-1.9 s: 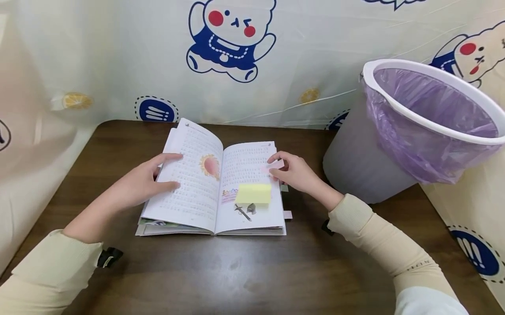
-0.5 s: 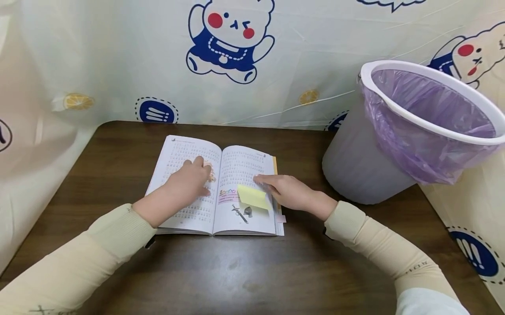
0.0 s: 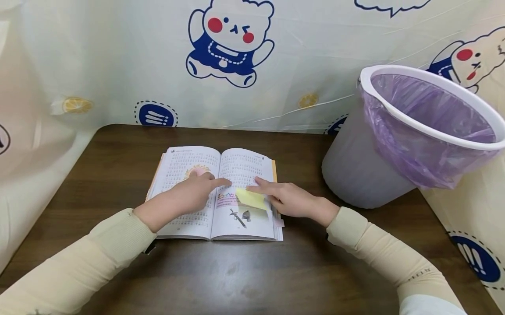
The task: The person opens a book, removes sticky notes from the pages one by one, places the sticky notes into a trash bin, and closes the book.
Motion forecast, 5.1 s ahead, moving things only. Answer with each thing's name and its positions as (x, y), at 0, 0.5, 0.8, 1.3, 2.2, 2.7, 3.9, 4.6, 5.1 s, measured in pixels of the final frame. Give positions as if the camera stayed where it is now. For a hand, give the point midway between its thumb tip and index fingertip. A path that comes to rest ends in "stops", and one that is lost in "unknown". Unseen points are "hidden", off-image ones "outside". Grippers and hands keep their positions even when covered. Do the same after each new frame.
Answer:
yellow square sticky note: (252, 199) (252, 199) (251, 208) (245, 212) (246, 207) (248, 200) (258, 193) (272, 186) (276, 178)
left hand: (209, 189) (218, 202) (221, 204) stops
right hand: (250, 196) (248, 200) (248, 201) (235, 209) (235, 212) (244, 206) (263, 202) (274, 196) (279, 190)

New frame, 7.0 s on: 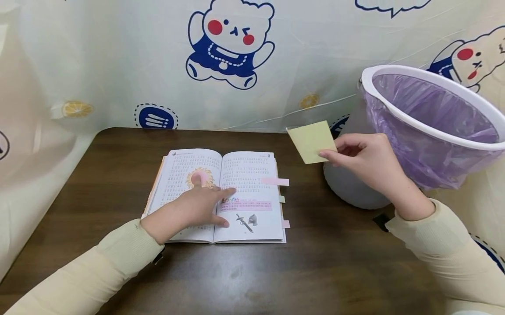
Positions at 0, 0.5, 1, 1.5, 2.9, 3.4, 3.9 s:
yellow square sticky note: (312, 142) (358, 106) (411, 86) (456, 80) hidden hidden hidden
right hand: (321, 156) (365, 124) (409, 105) (444, 104) (460, 109) unknown

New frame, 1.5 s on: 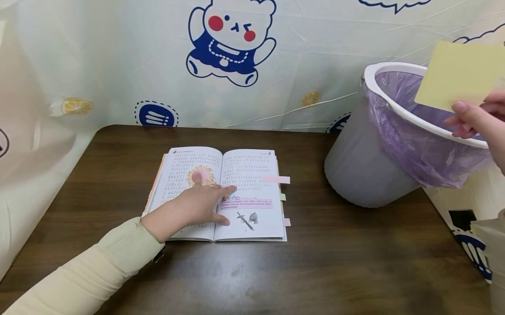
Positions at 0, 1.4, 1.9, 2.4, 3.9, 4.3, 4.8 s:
right hand: (449, 102) (465, 107) unknown

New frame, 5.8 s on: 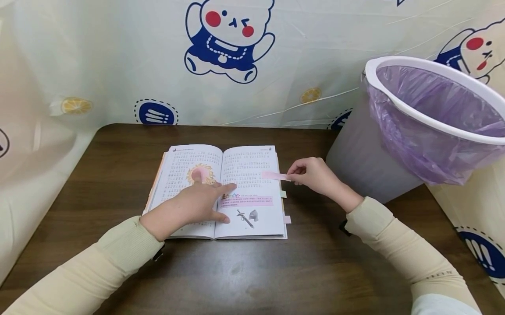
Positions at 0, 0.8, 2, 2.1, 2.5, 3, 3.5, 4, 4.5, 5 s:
pink sticky strip: (276, 176) (280, 172) (297, 158) (300, 157) (309, 153) (334, 142) (376, 120) (427, 94) (440, 93) (443, 92)
right hand: (281, 177) (285, 175) (305, 162) (308, 161) (320, 159) (348, 149) (395, 127) (445, 104) (456, 99) (459, 100)

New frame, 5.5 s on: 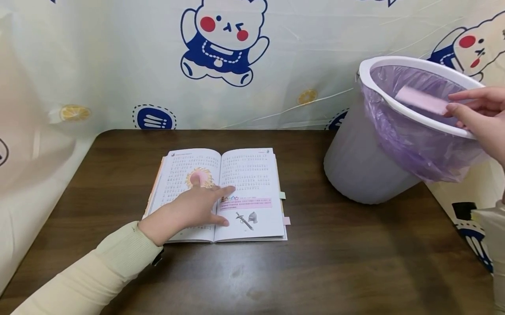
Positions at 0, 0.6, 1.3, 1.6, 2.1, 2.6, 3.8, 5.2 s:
green sticky strip: (282, 195) (282, 195) (282, 195) (282, 195) (282, 195) (282, 195) (282, 195) (251, 177)
right hand: (444, 101) (443, 101) (452, 90) (432, 101) (356, 128) (298, 152) (272, 192) (252, 176)

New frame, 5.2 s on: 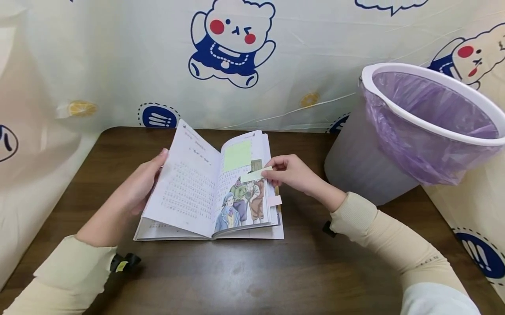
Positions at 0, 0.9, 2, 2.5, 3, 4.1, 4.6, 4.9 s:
green square sticky note: (238, 157) (238, 157) (238, 157) (238, 157) (247, 160) (246, 155) (249, 154) (252, 150)
green sticky strip: (255, 176) (255, 181) (261, 187) (262, 188) (267, 187) stops
right hand: (255, 175) (257, 183) (259, 190) (259, 189) (251, 173) (248, 161) (256, 158) (259, 156)

